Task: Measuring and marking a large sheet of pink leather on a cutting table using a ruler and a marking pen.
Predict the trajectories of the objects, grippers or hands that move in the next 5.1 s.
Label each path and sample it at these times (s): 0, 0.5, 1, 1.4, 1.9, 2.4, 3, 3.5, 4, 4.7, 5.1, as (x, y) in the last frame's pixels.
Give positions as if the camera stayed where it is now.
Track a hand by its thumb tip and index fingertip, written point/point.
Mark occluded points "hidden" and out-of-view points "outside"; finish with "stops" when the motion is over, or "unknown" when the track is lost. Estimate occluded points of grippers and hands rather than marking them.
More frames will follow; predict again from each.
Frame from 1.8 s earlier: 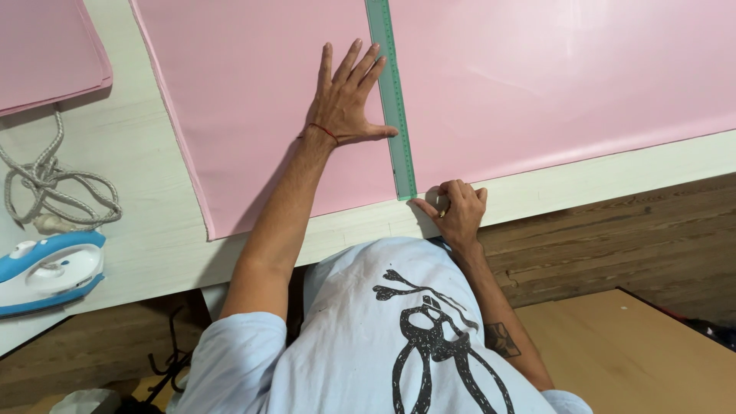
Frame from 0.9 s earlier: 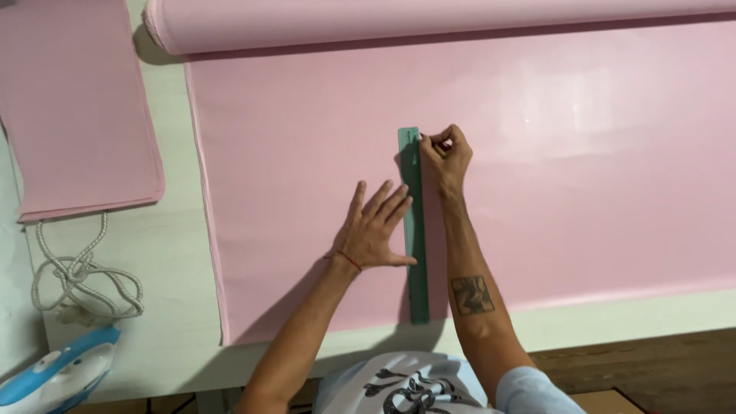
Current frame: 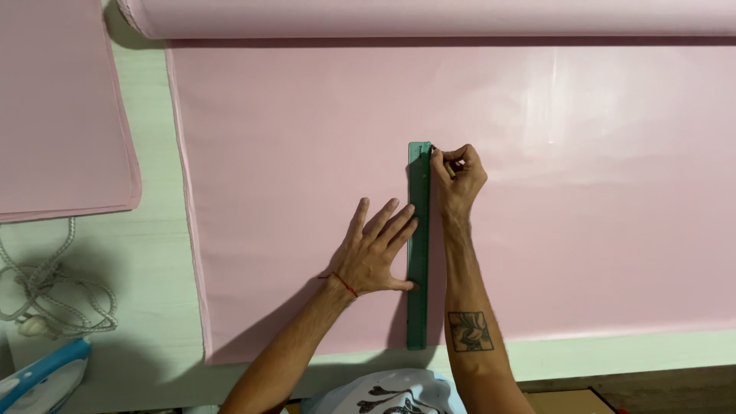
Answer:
green plastic ruler: (419, 244) (419, 242) (411, 256) (336, 248) (345, 239) (349, 237) (347, 238) (345, 243) (349, 251) (349, 241) (348, 241)
marking pen: (445, 162) (446, 161) (478, 196) (462, 284) (478, 292) (491, 286) (491, 284) (442, 232) (373, 161) stops
left hand: (414, 292)/(414, 220) (415, 295)/(414, 221) (412, 301)/(407, 224) (344, 289)/(329, 214) (349, 290)/(335, 210) (353, 287)/(342, 196) (350, 287)/(341, 194) (347, 293)/(339, 214) (350, 300)/(342, 221) stops
right hand: (440, 147)/(447, 163) (439, 148)/(448, 164) (478, 187)/(485, 202) (456, 274)/(463, 282) (472, 279)/(479, 291) (489, 273)/(495, 285) (489, 272)/(495, 285) (435, 226)/(445, 228) (367, 148)/(379, 160) (362, 146)/(373, 163) (362, 148)/(374, 165)

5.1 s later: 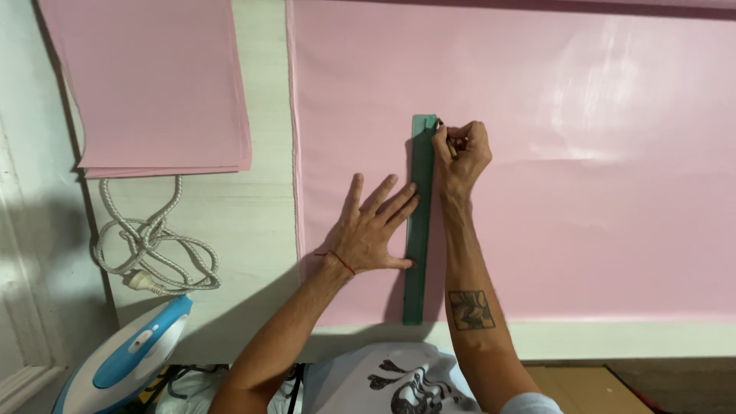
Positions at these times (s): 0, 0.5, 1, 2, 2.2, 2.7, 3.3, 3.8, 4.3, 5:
green plastic ruler: (419, 217) (419, 220) (408, 225) (375, 214) (374, 214) (377, 217) (377, 218) (373, 211) stops
marking pen: (449, 139) (448, 139) (478, 140) (544, 259) (541, 256) (524, 230) (406, 121) (401, 124) stops
left hand: (413, 273)/(416, 199) (412, 274)/(416, 200) (406, 274)/(405, 197) (375, 269)/(368, 178) (375, 270)/(369, 180) (379, 272)/(372, 183) (380, 273)/(371, 189) (377, 267)/(368, 184) stops
right hand: (444, 125)/(455, 143) (444, 125)/(455, 143) (475, 133)/(484, 144) (539, 245)/(550, 259) (537, 243)/(547, 257) (517, 219)/(528, 229) (400, 109)/(412, 121) (396, 111)/(410, 124) stops

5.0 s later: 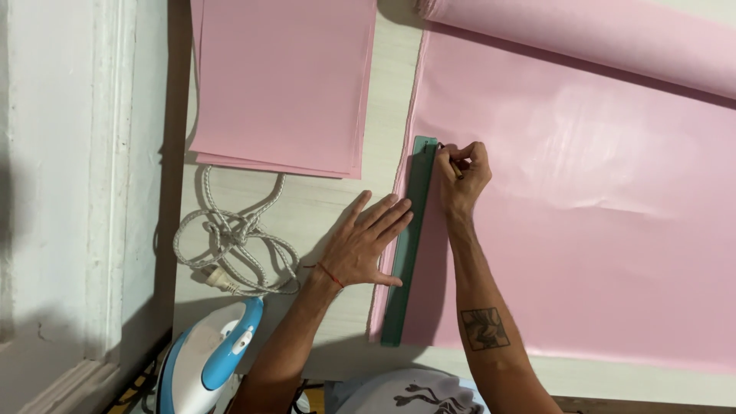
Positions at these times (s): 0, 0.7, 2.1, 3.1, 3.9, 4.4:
green plastic ruler: (409, 239) (403, 252) (499, 177) (508, 172) stops
marking pen: (451, 160) (444, 303) (576, 213) hidden (546, 161) (409, 137)
left hand: (402, 293)/(410, 213) (405, 295)/(405, 232) (468, 232)/(464, 178) (469, 228)/(463, 175) (469, 230)/(463, 176) (463, 233)/(451, 179)
right hand: (449, 149)/(460, 164) (439, 294)/(437, 289) (564, 206)/(574, 188) (584, 202)/(589, 182) (528, 164)/(540, 164) (400, 146)/(402, 138)

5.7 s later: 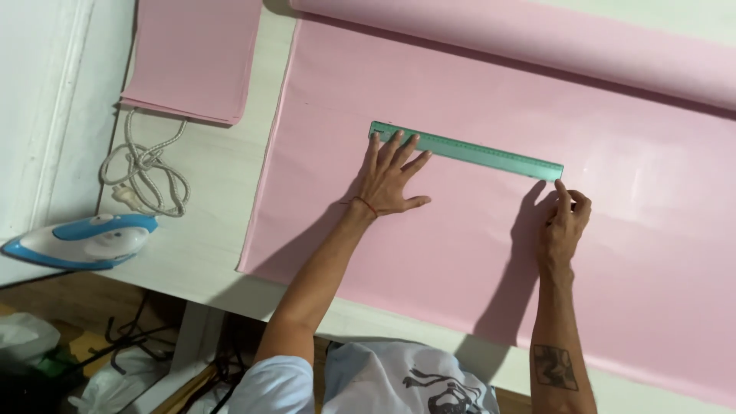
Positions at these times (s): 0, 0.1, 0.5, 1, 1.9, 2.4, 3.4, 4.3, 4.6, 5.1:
green plastic ruler: (466, 152) (466, 147) (468, 150) (470, 150) (473, 152) (474, 150) (478, 154) (473, 157) (497, 167) (544, 167)
marking pen: (569, 204) (567, 197) (564, 199) (568, 203) (553, 108) (555, 133) (440, 129) (592, 178) (654, 278) (638, 225)
left hand: (429, 199)/(427, 148) (427, 200)/(427, 149) (428, 200)/(427, 148) (430, 201)/(429, 149) (432, 204)/(432, 151) (434, 204)/(432, 149) (436, 206)/(430, 158) (435, 209)/(437, 156) (458, 221)/(457, 164) (502, 221)/(501, 164)
right hand: (559, 207)/(555, 183) (553, 202)/(550, 179) (554, 201)/(547, 176) (565, 200)/(565, 184) (547, 101)/(556, 98) (551, 125)/(559, 122) (436, 127)/(441, 124) (584, 177)/(595, 180) (655, 273)/(662, 273) (627, 228)/(623, 208)

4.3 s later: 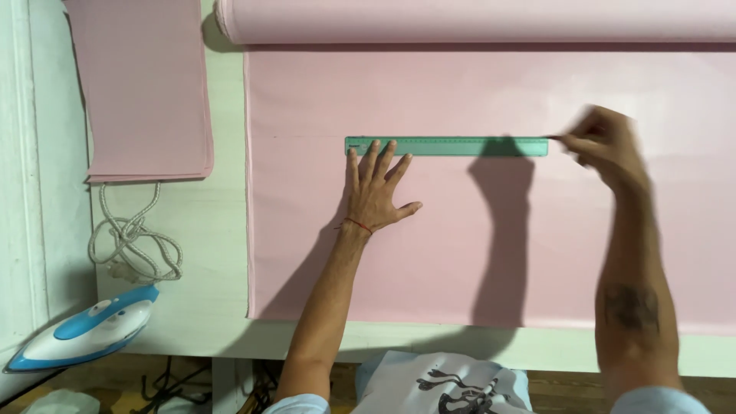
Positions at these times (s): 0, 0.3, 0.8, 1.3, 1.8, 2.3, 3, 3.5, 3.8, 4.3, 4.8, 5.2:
green plastic ruler: (446, 146) (472, 150) (518, 138) (509, 141) (512, 142) (522, 143) (516, 144) (528, 148) (567, 168) (568, 134) (548, 133) (549, 130)
marking pen: (568, 138) (653, 221) (625, 170) (620, 166) (622, 164) (517, 127) (460, 125) outside outside (678, 169) (656, 163) (656, 160)
left hand: (422, 206)/(410, 154) (447, 212)/(432, 157) (490, 201)/(475, 146) (486, 205)/(472, 151) (491, 202)/(475, 149) (493, 205)/(474, 155) (485, 207)/(457, 173) (500, 208)/(487, 159) (535, 219)/(524, 173) (534, 193)/(521, 143) (516, 187)/(506, 140) (518, 186)/(506, 139)
right hand: (561, 139)/(572, 140) (653, 216)/(659, 215) (615, 176)/(606, 157) (613, 173)/(603, 152) (620, 174)/(609, 149) (507, 127)/(516, 121) (451, 135)/(460, 124) outside outside (667, 179)/(663, 159) (642, 167)/(642, 148) (645, 166)/(641, 144)

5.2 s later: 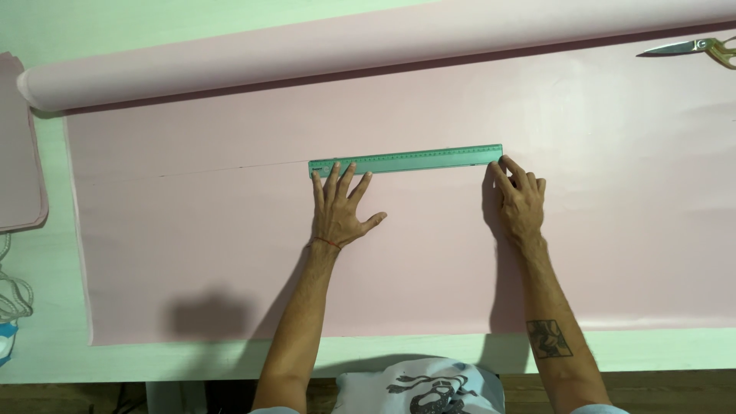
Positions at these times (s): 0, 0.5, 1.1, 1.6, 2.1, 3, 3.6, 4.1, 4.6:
green plastic ruler: (406, 161) (404, 162) (406, 161) (407, 163) (410, 169) (490, 156) stops
marking pen: (509, 176) (516, 174) (349, 145) (369, 147) (644, 232) (589, 186) (584, 168) (581, 167) (513, 152)
left hand: (386, 215)/(368, 174) (385, 215)/(366, 174) (382, 218)/(359, 184) (384, 220)/(363, 183) (394, 222)/(377, 180) (467, 205)/(450, 163) stops
right hand: (502, 182)/(493, 163) (506, 179)/(501, 159) (338, 155)/(346, 150) (365, 159)/(369, 148) (640, 225)/(647, 233) (584, 192)/(573, 175) (575, 173)/(568, 157) (572, 171)/(566, 154) (502, 152)/(507, 145)

